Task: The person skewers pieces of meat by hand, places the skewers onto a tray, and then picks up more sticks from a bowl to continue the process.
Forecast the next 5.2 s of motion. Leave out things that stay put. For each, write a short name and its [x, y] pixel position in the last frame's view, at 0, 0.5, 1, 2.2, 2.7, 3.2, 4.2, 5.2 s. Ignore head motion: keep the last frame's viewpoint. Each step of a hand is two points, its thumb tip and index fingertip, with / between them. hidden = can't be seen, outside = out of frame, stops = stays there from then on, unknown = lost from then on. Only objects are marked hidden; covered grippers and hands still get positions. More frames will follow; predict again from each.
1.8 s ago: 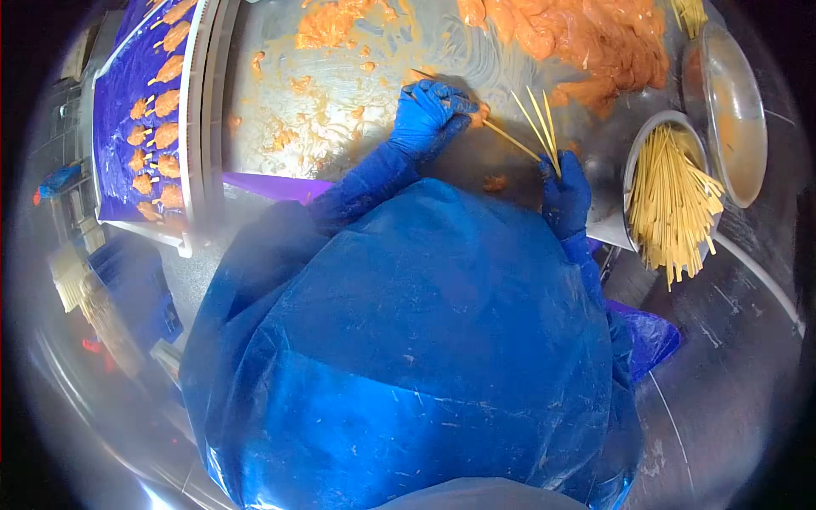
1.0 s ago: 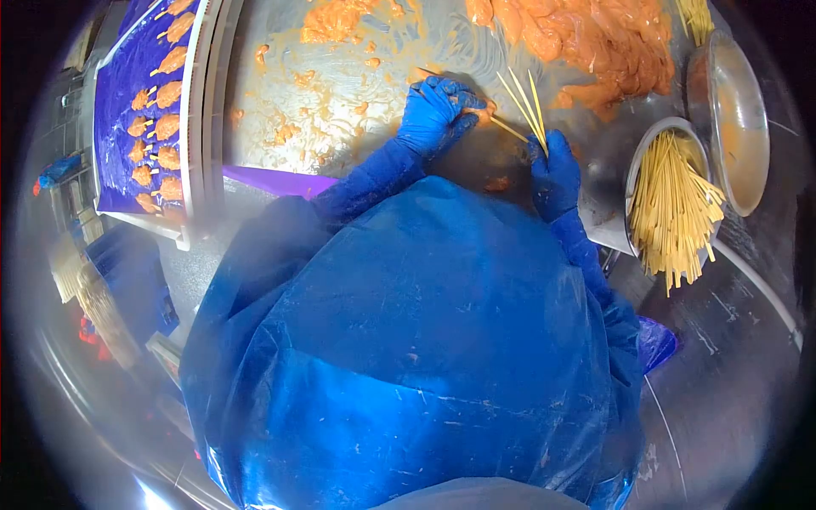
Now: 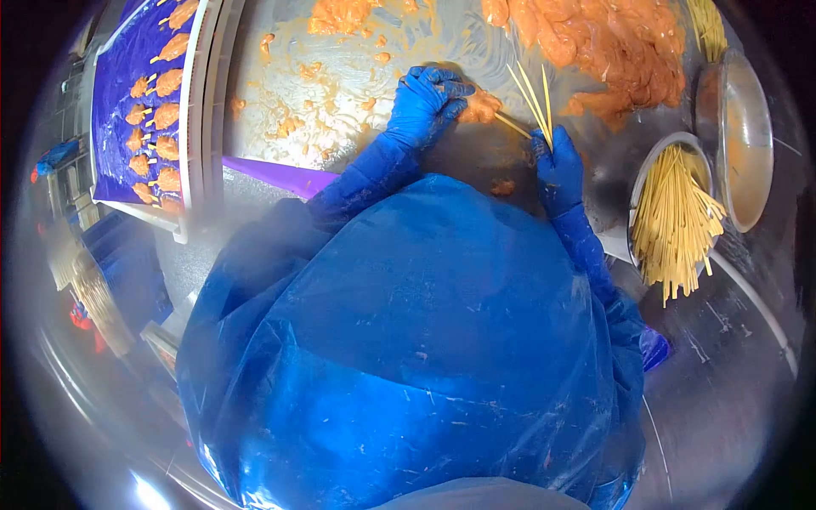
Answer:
small bunch of bamboo skewers: [538, 106] [529, 96] [518, 87] [502, 74] [498, 75] [486, 79] [520, 67] [507, 69]
marinated chicken strip: [472, 105] [465, 100] [461, 97] [451, 89] [450, 88] [447, 87] [464, 96] [424, 76]
left hand: [461, 107]/[469, 89] [444, 93]/[448, 81] [445, 95]/[450, 82] [423, 78]/[426, 66] [421, 80]/[424, 70] [421, 78]/[424, 69] [483, 121]/[479, 70] [440, 148]/[459, 131]
right hand: [536, 135]/[542, 139] [527, 129]/[535, 128] [520, 120]/[525, 120] [506, 108]/[514, 107] [506, 110]/[514, 103] [502, 110]/[508, 107] [514, 107]/[514, 105] [498, 113]/[495, 111]

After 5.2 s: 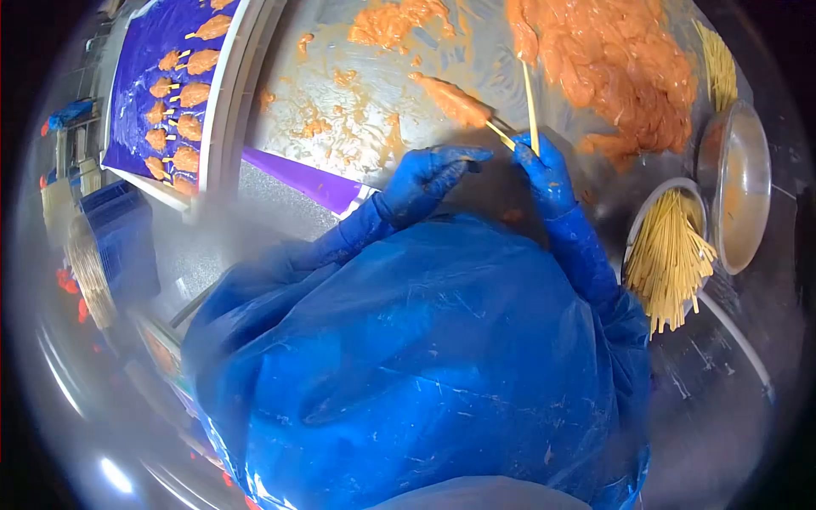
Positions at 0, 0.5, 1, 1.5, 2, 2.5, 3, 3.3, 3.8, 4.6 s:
small bunch of bamboo skewers: [530, 105] [440, 62] [407, 64] [517, 85] [575, 141] [589, 159] [577, 139] [563, 179] [567, 188] [565, 181]
marinated chicken strip: [453, 101] [361, 63] [354, 67] stops
marinated chicken strip: hidden hidden hidden hidden [523, 106] [532, 127] [524, 142] [514, 133] stops
left hand: [463, 171]/[481, 158] [300, 64]/[350, 32] [366, 125]/[369, 106] [436, 69]/[434, 27] [506, 107]/[512, 90] [489, 109]/[507, 100] [501, 140]/[528, 134] [500, 139]/[520, 129] [519, 149]/[531, 144] [520, 147]/[537, 143]
right hand: [517, 145]/[513, 142] [429, 110]/[424, 111] [406, 102]/[402, 101] [512, 124]/[510, 128] [562, 176]/[559, 185] [573, 186]/[572, 191] [567, 169]/[569, 164] [561, 218]/[562, 207] [567, 220]/[570, 210] [568, 214]/[570, 204]

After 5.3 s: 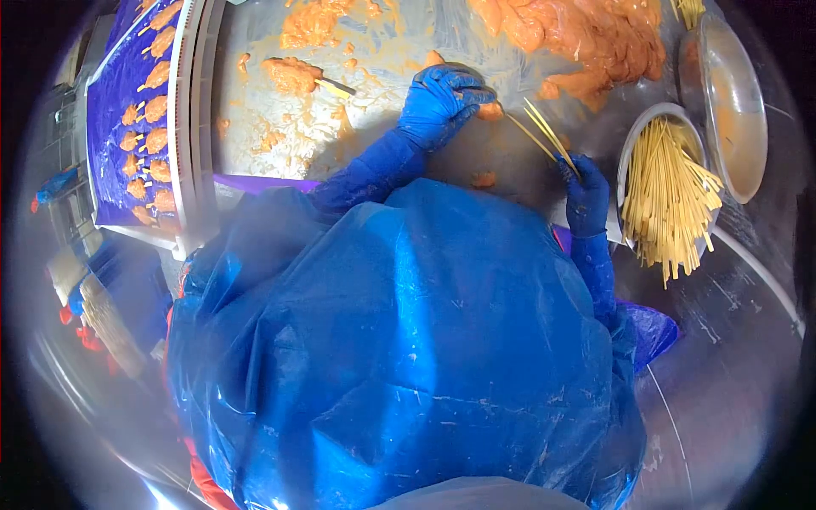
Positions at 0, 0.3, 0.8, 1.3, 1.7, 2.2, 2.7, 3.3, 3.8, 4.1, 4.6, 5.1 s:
small bunch of bamboo skewers: [549, 134] [542, 131] [538, 129] [533, 128] [516, 113] [517, 109] [501, 99] [496, 92] [479, 85] [498, 98] [495, 96] [483, 84]
left hand: [478, 107]/[489, 99] [476, 107]/[494, 97] [479, 107]/[491, 98] [478, 111]/[489, 99] [476, 110]/[485, 97] [455, 97]/[466, 81] [457, 100]/[468, 85] [441, 90]/[444, 78] [443, 92]/[444, 77] [428, 81]/[433, 63] [435, 81]/[440, 70] [446, 96]/[460, 78]
right hand: [562, 167]/[562, 159] [554, 164]/[552, 155] [552, 162]/[552, 153] [551, 158]/[554, 149] [533, 143]/[536, 134] [531, 139]/[535, 130] [515, 129]/[518, 121] [513, 119]/[512, 111] [494, 109]/[494, 107] [513, 131]/[514, 130] [506, 130]/[506, 132] [495, 115]/[499, 121]

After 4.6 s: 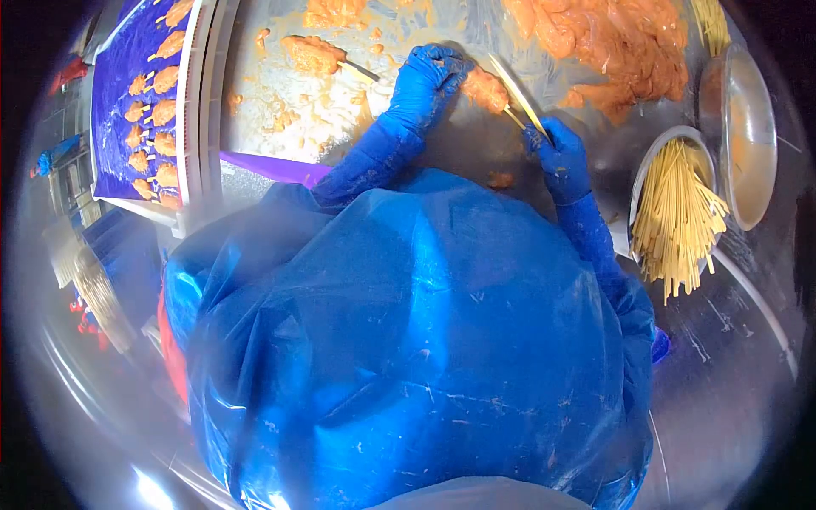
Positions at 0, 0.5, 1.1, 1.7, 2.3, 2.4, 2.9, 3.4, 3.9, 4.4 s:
small bunch of bamboo skewers: [520, 98] [510, 85] [539, 84] [487, 55] [539, 79] [568, 105] [562, 113] [551, 99] [559, 128] [576, 134]
marinated chicken strip: [482, 88] [487, 92] [474, 80] [394, 58] [302, 80] stops
marinated chicken strip: hidden hidden hidden hidden hidden [536, 8] [488, 88] [478, 82] [496, 100] [497, 101]
left hand: [462, 76]/[468, 66] [472, 93]/[488, 76] [507, 160]/[525, 128] [408, 180]/[424, 168] [523, 26]/[535, 10] [534, 20]/[539, 7] [470, 102]/[485, 81] [448, 92]/[473, 80] [483, 102]/[500, 97] [496, 106]/[509, 96]
right hand: [528, 133]/[527, 135] [519, 118]/[522, 124] [529, 124]/[525, 112] [473, 108]/[465, 102] [536, 116]/[536, 121] [559, 142]/[556, 148] [564, 151]/[560, 149] [559, 134]/[558, 135] [572, 157]/[575, 151] [571, 166]/[575, 162]

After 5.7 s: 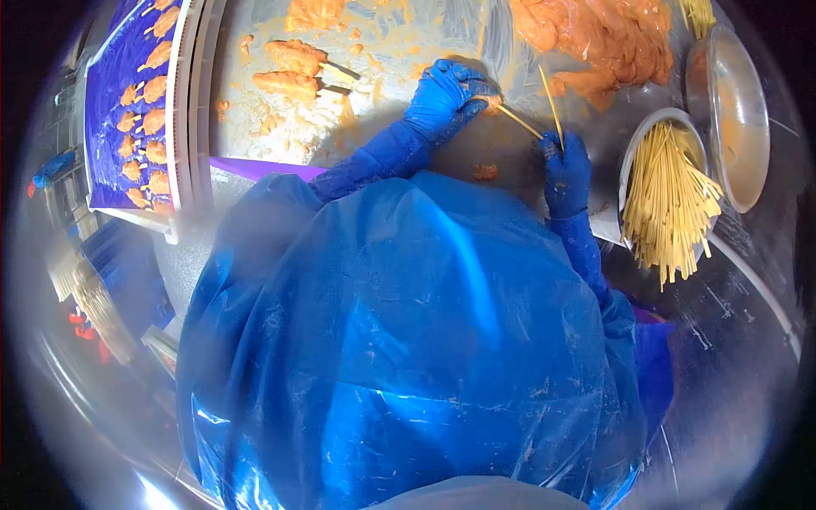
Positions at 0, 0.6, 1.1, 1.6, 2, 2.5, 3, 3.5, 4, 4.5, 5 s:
small bunch of bamboo skewers: [552, 107] [541, 97] [532, 91] [520, 86] [549, 114] [556, 120] [556, 115] [546, 102] [540, 99] [525, 84] [524, 91]
left hand: [483, 104]/[491, 89] [459, 91]/[467, 73] [460, 95]/[473, 76] [460, 90]/[469, 76] [462, 86]/[469, 76] [478, 97]/[486, 83] [478, 100]/[489, 83] [479, 101]/[488, 80] [462, 87]/[471, 71] [465, 91]/[471, 72] [448, 77]/[452, 63]
right hand: [547, 142]/[551, 141] [539, 130]/[541, 130] [537, 124]/[540, 122] [525, 121]/[526, 117] [555, 146]/[559, 143] [558, 154]/[562, 151] [555, 147]/[558, 145] [542, 134]/[547, 132] [539, 132]/[543, 129] [526, 118]/[529, 119] [534, 121]/[540, 118]

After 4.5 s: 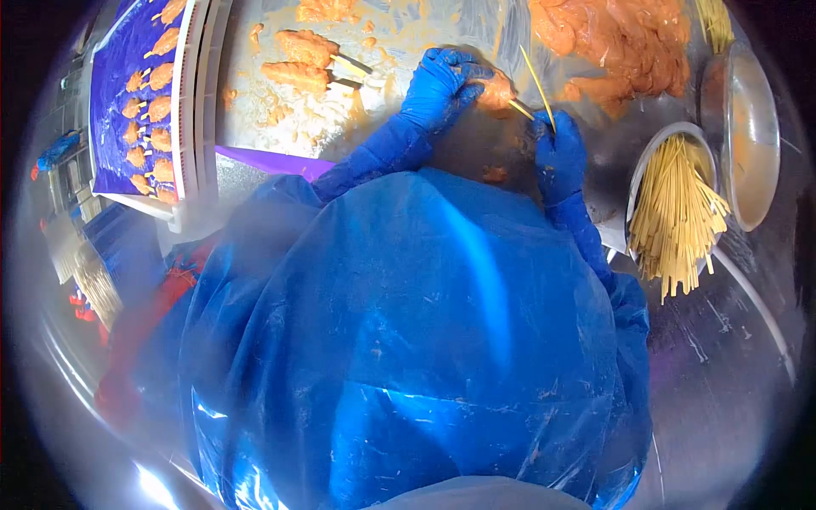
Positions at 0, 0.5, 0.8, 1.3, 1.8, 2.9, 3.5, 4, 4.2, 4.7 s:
small bunch of bamboo skewers: [541, 88] [539, 95] [540, 100] [529, 89] [527, 83] [531, 85] [563, 89] [425, 9] [400, 24] [401, 23]
marinated chicken strip: [491, 87] [489, 84] [495, 87] [491, 84] [487, 81] [489, 80] [478, 69] [348, 25] [347, 31] [352, 32]
left hand: [479, 91]/[486, 72] [463, 76]/[467, 62] [469, 80]/[474, 67] [471, 82]/[478, 68] [465, 72]/[470, 54] [512, 126]/[522, 71] [520, 155]/[546, 111] [430, 77]/[402, 25] [410, 66]/[379, 24] [398, 61]/[385, 18]
right hand: [539, 122]/[542, 123] [547, 127]/[553, 124] [548, 129]/[554, 130] [542, 119]/[546, 114] [532, 111]/[533, 107] [538, 122]/[537, 127] [546, 118]/[542, 122] [426, 42]/[422, 51] [415, 51]/[428, 56] [410, 55]/[424, 61]

